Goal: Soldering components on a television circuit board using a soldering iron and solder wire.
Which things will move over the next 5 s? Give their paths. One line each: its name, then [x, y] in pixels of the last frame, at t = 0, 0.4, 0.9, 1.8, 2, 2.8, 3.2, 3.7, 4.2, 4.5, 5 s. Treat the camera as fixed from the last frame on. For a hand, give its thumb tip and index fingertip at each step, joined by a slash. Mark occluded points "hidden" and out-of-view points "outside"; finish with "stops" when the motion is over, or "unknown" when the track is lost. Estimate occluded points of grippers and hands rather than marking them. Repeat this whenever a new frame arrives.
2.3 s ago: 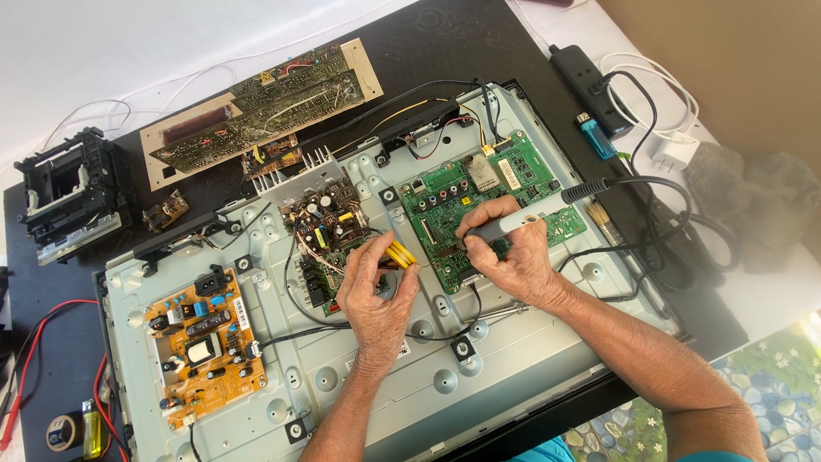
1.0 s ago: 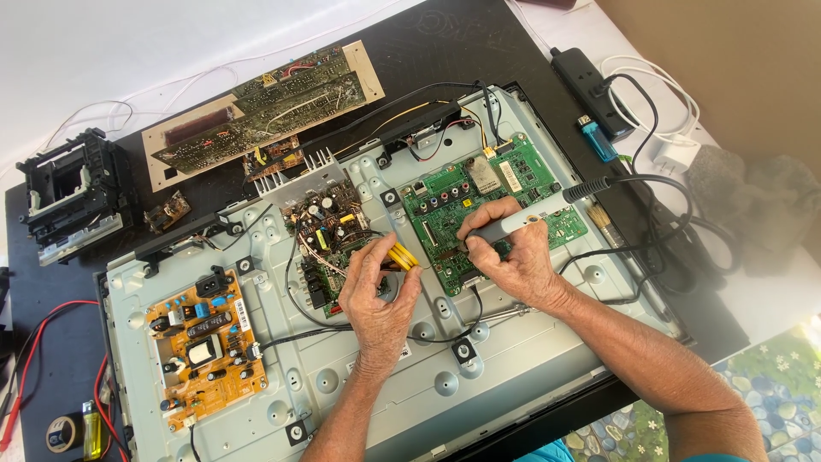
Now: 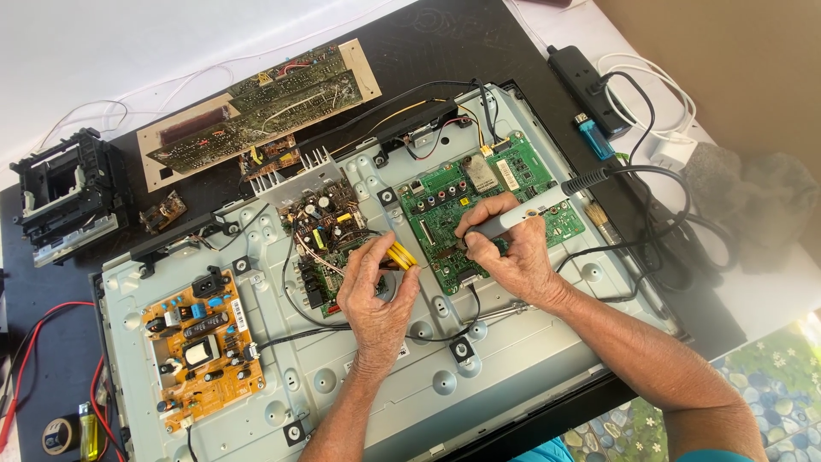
yellow solder wire spool: [400, 257] [402, 257] [402, 257] [402, 257] [402, 257] [403, 256] [403, 258] [402, 257] [404, 260] [405, 260] [413, 267]
left hand: [417, 263]/[392, 236] [417, 265]/[393, 236] [416, 264]/[393, 235] [417, 264]/[393, 236] [417, 265]/[393, 236] [416, 265]/[393, 235] [417, 265]/[394, 236] [416, 266]/[391, 236] [417, 266]/[396, 239] [417, 264]/[400, 236] [429, 268]/[415, 243]

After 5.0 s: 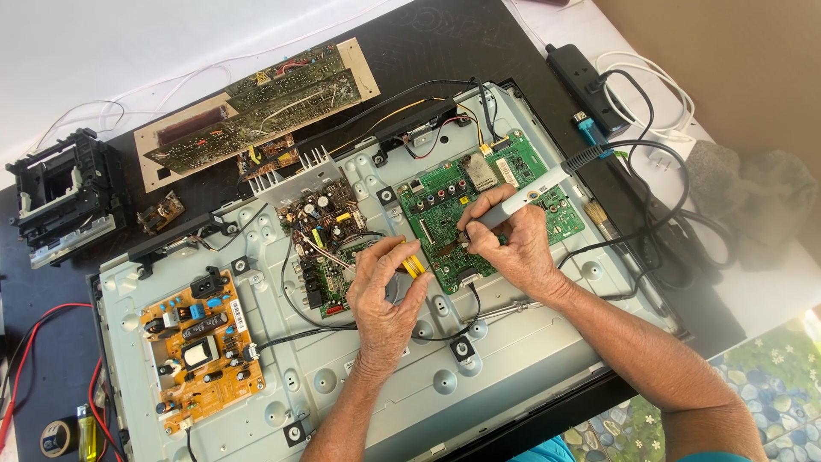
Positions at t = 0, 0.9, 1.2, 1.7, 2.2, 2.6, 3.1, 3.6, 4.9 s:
left hand: [429, 266]/[415, 241] [424, 264]/[405, 231] [426, 264]/[406, 231] [427, 264]/[407, 231] [427, 265]/[408, 230] [427, 265]/[408, 230] [426, 268]/[395, 235] [423, 265]/[394, 234] [427, 261]/[399, 228]

